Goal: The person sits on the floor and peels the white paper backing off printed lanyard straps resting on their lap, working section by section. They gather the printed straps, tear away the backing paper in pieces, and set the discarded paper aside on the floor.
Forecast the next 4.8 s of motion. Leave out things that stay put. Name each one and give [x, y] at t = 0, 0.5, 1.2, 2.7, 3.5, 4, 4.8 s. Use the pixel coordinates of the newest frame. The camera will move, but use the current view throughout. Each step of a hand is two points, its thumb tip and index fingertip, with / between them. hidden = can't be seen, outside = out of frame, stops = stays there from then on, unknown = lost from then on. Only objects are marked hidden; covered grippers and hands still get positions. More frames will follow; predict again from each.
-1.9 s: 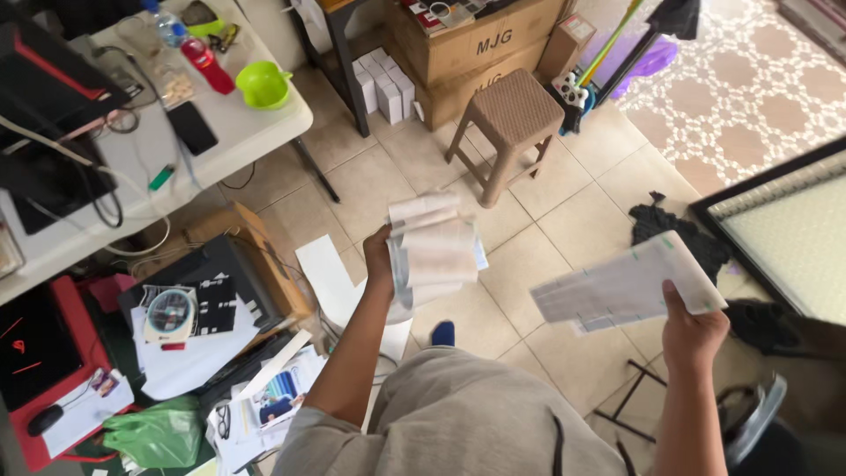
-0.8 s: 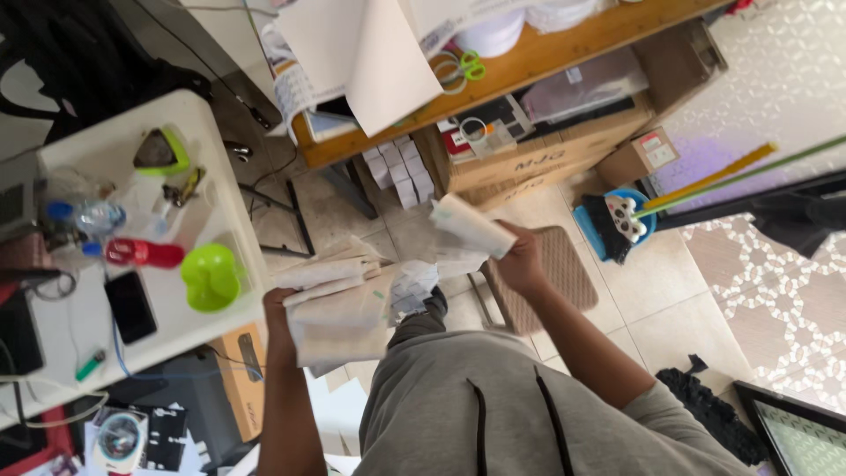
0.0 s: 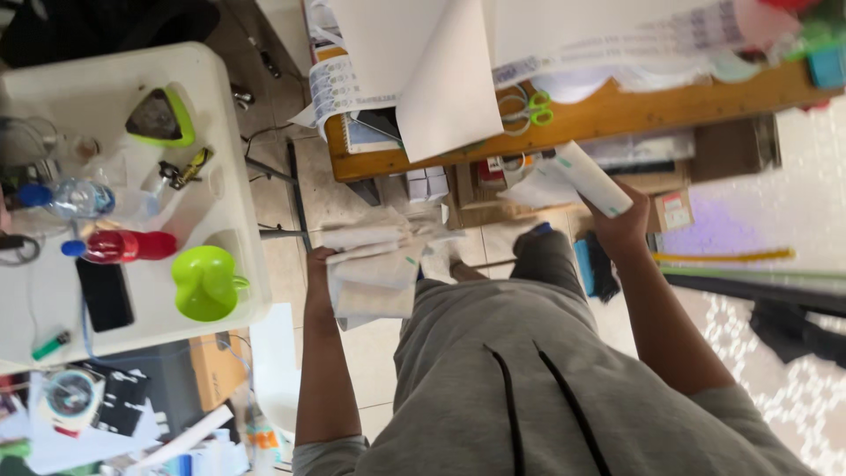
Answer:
bundle of folded paper-backed strips: [373, 268] [415, 259] [410, 234] [408, 289] [401, 298] stops
paper-backed strip of printed lanyards: [575, 181] [537, 209] [536, 196] [568, 220] [629, 209] [604, 178] [582, 221]
left hand: [323, 238]/[336, 236] [385, 248]/[397, 243] [384, 231]/[387, 218] [406, 291]/[388, 294] [612, 257]/[597, 199] [599, 217]/[585, 168] [506, 256]/[505, 252]
right hand: [582, 197]/[589, 186] [549, 217]/[543, 209] [537, 204]/[536, 194] [604, 216]/[584, 196] [643, 252]/[616, 194] [619, 195]/[615, 184] [660, 212]/[656, 197]

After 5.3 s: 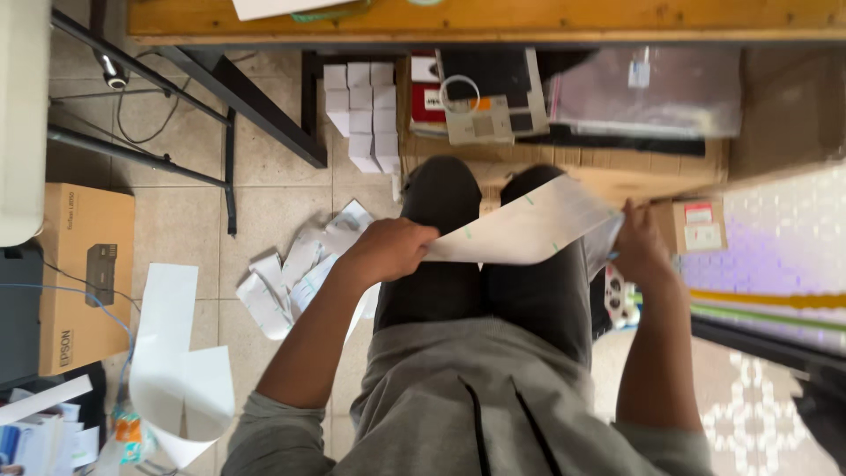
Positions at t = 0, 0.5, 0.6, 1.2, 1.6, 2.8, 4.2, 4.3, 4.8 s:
paper-backed strip of printed lanyards: [529, 227] [498, 231] [502, 231] [501, 232] [502, 230] [499, 232] [503, 228] stops
small crumpled paper scrap: hidden hidden hidden hidden hidden hidden [385, 200] [383, 190] [405, 207]
left hand: [424, 253]/[428, 247] [427, 211]/[424, 200] [427, 205]/[424, 198] [418, 200]/[418, 191] [415, 205]/[417, 202] [389, 215]/[391, 207] [378, 184]/[374, 178] [378, 181]/[380, 172] [405, 225]/[407, 224]
right hand: [615, 229]/[626, 202] [530, 218]/[537, 203] [537, 221]/[547, 207] [428, 201]/[427, 192] [423, 199]/[424, 194] [426, 225]/[423, 192] [423, 252]/[421, 208] [417, 256]/[421, 206] [420, 232]/[420, 225]

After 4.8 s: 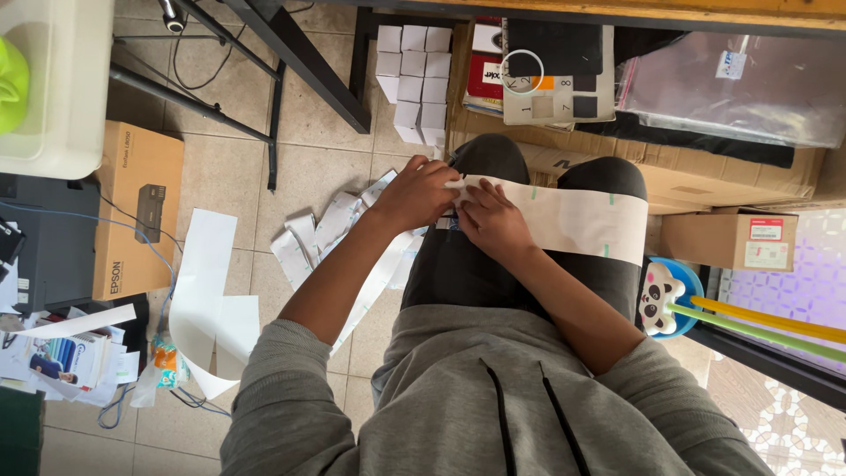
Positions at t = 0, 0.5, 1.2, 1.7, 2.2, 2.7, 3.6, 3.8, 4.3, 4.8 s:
paper-backed strip of printed lanyards: [555, 218] [553, 220] [557, 221] [557, 219] [565, 222] [571, 225] [556, 213] stops
small crumpled paper scrap: [455, 185] [442, 172] [427, 157] [498, 68] [540, 98] [652, 180] [674, 237] hidden hidden hidden
left hand: [449, 204]/[451, 202] [456, 194]/[459, 194] [423, 141]/[423, 137] [492, 59]/[493, 47] [528, 95]/[533, 79] [630, 184]/[632, 179] [451, 229]/[462, 209] [463, 212]/[480, 207] [478, 218]/[483, 215] [482, 196]/[483, 191]
right hand: [463, 212]/[464, 205] [464, 213]/[465, 199] [462, 218]/[468, 187] [453, 217]/[464, 183] [462, 218]/[468, 198] [447, 228]/[451, 202] [466, 232]/[470, 228] [472, 228]/[474, 223] [487, 221]/[489, 220] [573, 238]/[547, 242]

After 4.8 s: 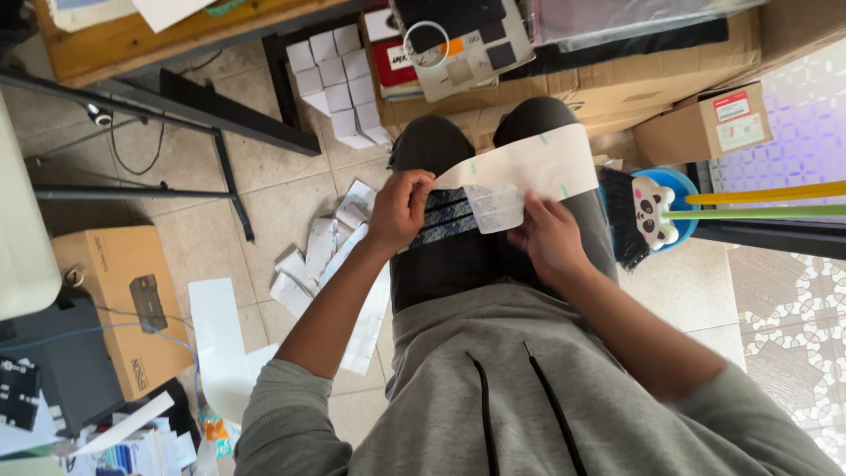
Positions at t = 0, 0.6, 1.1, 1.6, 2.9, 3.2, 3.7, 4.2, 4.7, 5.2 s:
paper-backed strip of printed lanyards: [509, 178] [570, 180] [575, 194] [573, 201] [555, 224] [557, 220] [566, 216] [560, 209] [542, 210] [541, 219]
left hand: [429, 185]/[428, 180] [530, 203]/[542, 187] [526, 201]/[521, 201] [551, 232]/[568, 183] [538, 188]/[535, 196] [539, 179]/[541, 182] [551, 199]/[546, 190] [521, 190]/[529, 176] [537, 177]/[535, 176] [488, 151]/[496, 148]
right hand: [533, 193]/[510, 205] [585, 164]/[584, 155] [552, 239]/[558, 211] [584, 219]/[567, 224] [637, 216]/[616, 220] [595, 214]/[601, 208] [596, 213]/[628, 191] [585, 239]/[615, 198] [550, 208]/[581, 172] [565, 232]/[579, 185]

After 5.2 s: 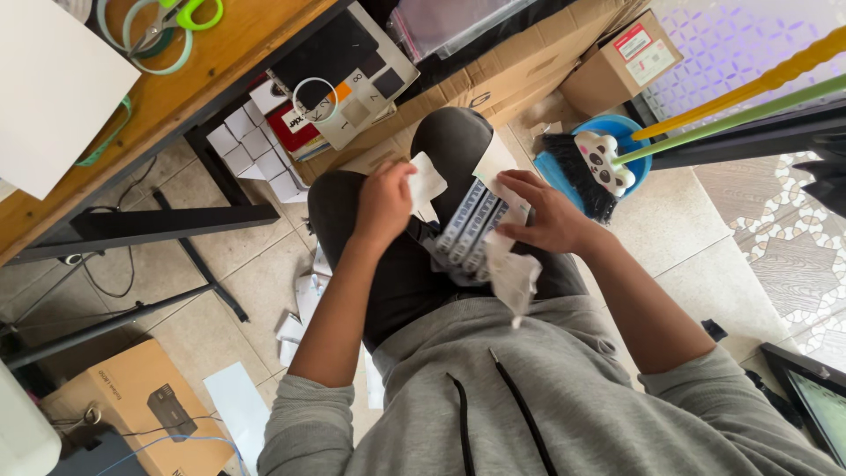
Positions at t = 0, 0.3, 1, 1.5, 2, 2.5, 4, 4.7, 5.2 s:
paper-backed strip of printed lanyards: [476, 222] [495, 215] [500, 194] [522, 182] [518, 189] [505, 189] [473, 194] [460, 209] [453, 219]
torn piece of white backing paper: [424, 185] [503, 208] [512, 231] [511, 227] [422, 153] [463, 220] [430, 218] [407, 249] [398, 246]
large crumpled piece of backing paper: hidden hidden [530, 185] [583, 146] [576, 126] [568, 133] [573, 145] [504, 163] [497, 184]
left hand: [406, 175]/[412, 170] [488, 208]/[479, 190] [497, 250]/[489, 213] [499, 246]/[503, 199] [443, 171]/[441, 169] [453, 235]/[446, 217] [420, 227]/[420, 212] [409, 264]/[396, 250] [392, 267]/[387, 251]
right hand: [502, 227]/[500, 178] [507, 206]/[500, 184] [526, 175]/[529, 174] [596, 115]/[593, 116] [563, 134]/[588, 147] [590, 105]/[593, 89] [595, 135]/[583, 122] [494, 184]/[500, 117] [490, 172]/[477, 138]

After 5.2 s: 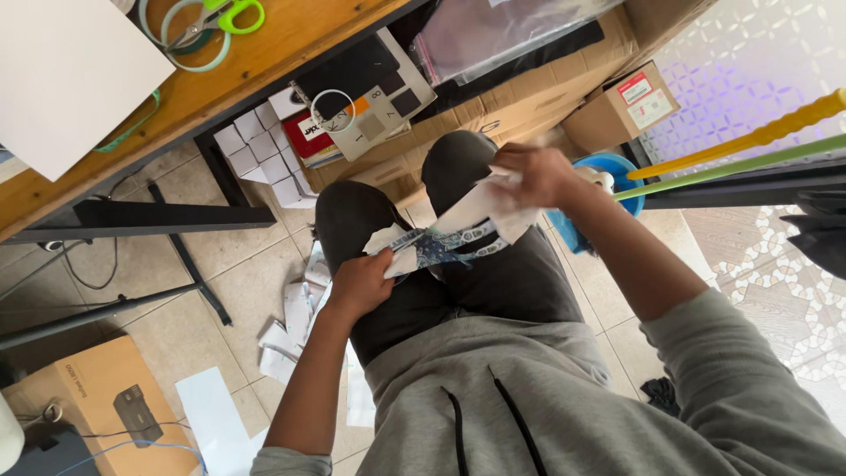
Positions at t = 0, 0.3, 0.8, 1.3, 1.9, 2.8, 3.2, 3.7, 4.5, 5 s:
paper-backed strip of printed lanyards: [456, 235] [452, 239] [451, 221] [492, 215] [478, 212] [396, 212] [397, 210] [400, 194] [457, 222] [445, 219]
torn piece of white backing paper: [399, 258] [403, 257] [380, 246] [474, 237] [420, 251] [341, 257] [357, 256] [373, 245] [398, 252] [363, 260]
large crumpled piece of backing paper: [502, 205] [488, 216] [509, 193] [535, 199] [707, 128] [589, 142] [565, 153] [565, 153] [565, 153] hidden
left hand: [391, 277]/[389, 261] [394, 279]/[392, 261] [394, 270]/[367, 244] [465, 245]/[466, 228] [409, 267]/[411, 242] [348, 268]/[342, 254] [363, 267]/[355, 251] [384, 255]/[385, 242] [393, 267]/[386, 258] [357, 276]/[348, 265]
right hand: [496, 194]/[486, 160] [490, 212]/[472, 200] [527, 163]/[517, 167] [535, 155]/[527, 163] [764, 98]/[758, 101] [621, 125]/[626, 132] [606, 123]/[633, 141] [464, 163]/[463, 134] [508, 204]/[525, 159] [555, 138]/[549, 146]

